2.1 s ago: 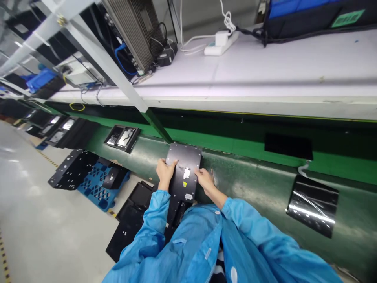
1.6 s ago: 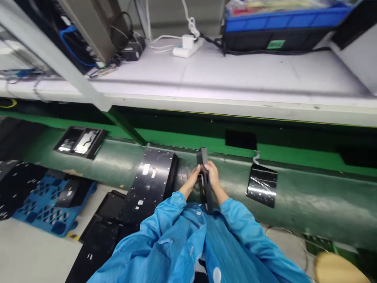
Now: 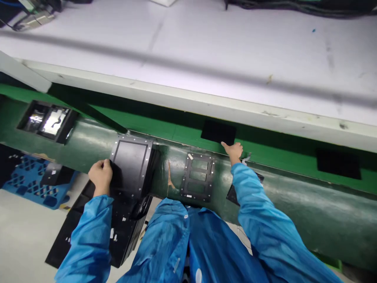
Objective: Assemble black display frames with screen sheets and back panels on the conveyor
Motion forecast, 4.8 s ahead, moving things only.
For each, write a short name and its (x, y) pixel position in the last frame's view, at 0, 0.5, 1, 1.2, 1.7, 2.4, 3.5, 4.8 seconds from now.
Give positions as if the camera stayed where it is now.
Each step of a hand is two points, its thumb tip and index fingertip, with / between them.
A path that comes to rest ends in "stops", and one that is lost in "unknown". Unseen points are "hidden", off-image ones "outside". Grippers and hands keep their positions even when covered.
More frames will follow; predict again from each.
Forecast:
black back panel with yellow sticker: (130, 165) (126, 165) (126, 165) (126, 165) (126, 165) (126, 165) (126, 165) (137, 162)
black display frame: (198, 176) (198, 176) (198, 176) (198, 176) (198, 176) (197, 173) (194, 182) (192, 187)
glossy black screen sheet: (219, 132) (213, 129) (205, 165) (201, 179) (197, 179) (197, 175) (194, 183) (193, 186)
left hand: (109, 161)/(109, 164) (164, 155)/(163, 153) (197, 174)/(198, 172) (195, 191)/(195, 183) (186, 195)/(181, 193) (185, 192)/(180, 189) unknown
right hand: (221, 145)/(234, 145) (224, 130)/(229, 132) (237, 175)/(229, 180) (210, 186)/(203, 187) (201, 171)/(203, 171) (204, 196)/(210, 193) (208, 172)/(213, 167) (177, 190)/(177, 185)

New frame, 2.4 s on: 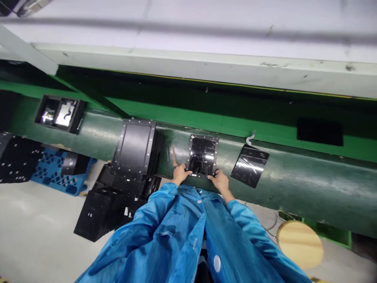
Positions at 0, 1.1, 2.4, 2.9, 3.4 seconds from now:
black back panel with yellow sticker: (134, 147) (134, 147) (142, 141) (199, 165) (200, 166)
black display frame: (203, 156) (200, 163) (198, 163) hidden hidden
right hand: (210, 175)/(216, 173) (214, 152)/(218, 147) (183, 165)/(184, 163) (211, 162)/(211, 166) (213, 163)/(214, 164)

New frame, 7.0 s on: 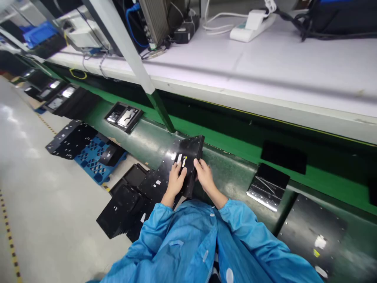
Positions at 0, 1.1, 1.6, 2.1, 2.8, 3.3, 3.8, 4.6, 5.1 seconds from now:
black back panel with white labels: (186, 164) (155, 156) (184, 165) (181, 161) (185, 161) stops
black display frame: (197, 164) (176, 166) (234, 187) (226, 184) stops
glossy black screen sheet: (268, 187) (268, 187) (268, 187) (269, 186) (267, 193) (226, 197) (222, 193) (227, 184) (226, 184)
left hand: (185, 168)/(182, 161) (138, 149)/(141, 153) (173, 155)/(174, 158) (171, 152)/(169, 155) (239, 178)/(241, 184) (217, 200)/(218, 195) (215, 196)/(214, 193) (215, 185)/(213, 183) (210, 191)/(209, 184)
right hand: (193, 161)/(192, 160) (174, 152)/(178, 149) (250, 177)/(244, 176) (256, 187)/(264, 191) (284, 198)/(284, 210) (256, 197)/(246, 193) (231, 187)/(221, 187) (228, 195)/(235, 193) (233, 196)/(235, 195)

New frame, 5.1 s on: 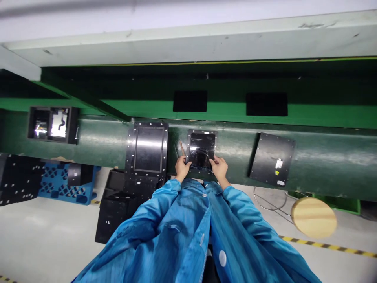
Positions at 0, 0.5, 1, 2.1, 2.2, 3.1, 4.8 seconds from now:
black back panel with white labels: (148, 149) (148, 149) (148, 149) (148, 149) (148, 149) (205, 158) (275, 159)
black display frame: (201, 151) (201, 151) (202, 155) (207, 153) (210, 153) hidden hidden
glossy black screen sheet: (201, 151) (202, 153) (202, 155) (207, 154) (209, 154) hidden hidden
left hand: (190, 163)/(187, 158) (193, 156)/(191, 151) (191, 170)/(187, 163) (198, 138)/(195, 136) (197, 136)/(195, 133) (196, 155)/(195, 153) (138, 150)/(127, 151)
right hand: (211, 159)/(213, 156) (213, 156)/(214, 156) (212, 172)/(216, 173) (215, 136)/(217, 134) (218, 134)/(220, 132) (220, 152)/(219, 154) (185, 148)/(186, 148)

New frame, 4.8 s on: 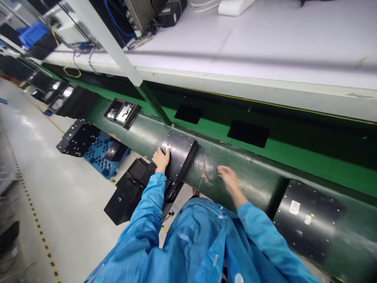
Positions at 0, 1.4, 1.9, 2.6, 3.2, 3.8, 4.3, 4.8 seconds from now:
black back panel with white labels: (177, 154) (218, 171) (222, 180) (212, 169) (174, 150) (177, 150) (174, 153) (174, 153)
black display frame: (189, 159) (231, 161) (234, 172) (221, 167) (236, 178) (232, 174) stops
glossy black screen sheet: (188, 114) (188, 114) (188, 114) (188, 114) (188, 114) (186, 101) (185, 94) (254, 178)
left hand: (170, 150)/(161, 147) (210, 167)/(211, 169) (213, 172)/(212, 175) (204, 161)/(205, 164) (163, 142)/(165, 146) (168, 145)/(166, 144) (169, 136)/(167, 132) (230, 176)/(229, 176)
right hand: (209, 163)/(209, 164) (214, 163)/(224, 167) (217, 168)/(225, 173) (216, 171)/(223, 168) (250, 163)/(252, 166) unknown

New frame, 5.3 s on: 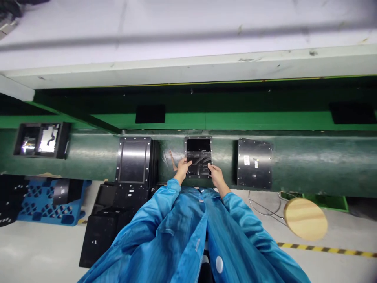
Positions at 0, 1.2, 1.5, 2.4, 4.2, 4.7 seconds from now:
black back panel with white labels: (133, 160) (133, 160) (133, 160) (133, 160) (199, 165) (255, 163)
glossy black screen sheet: (199, 156) (198, 158) (199, 161) (196, 164) hidden hidden
left hand: (193, 160)/(190, 160) (189, 173)/(185, 176) (189, 174)/(185, 176) (186, 149)/(183, 146) unknown
right hand: (207, 163)/(207, 167) (209, 173)/(213, 174) (209, 174)/(213, 176) (204, 149)/(206, 145) (214, 160)/(215, 164) (260, 158)/(262, 156)

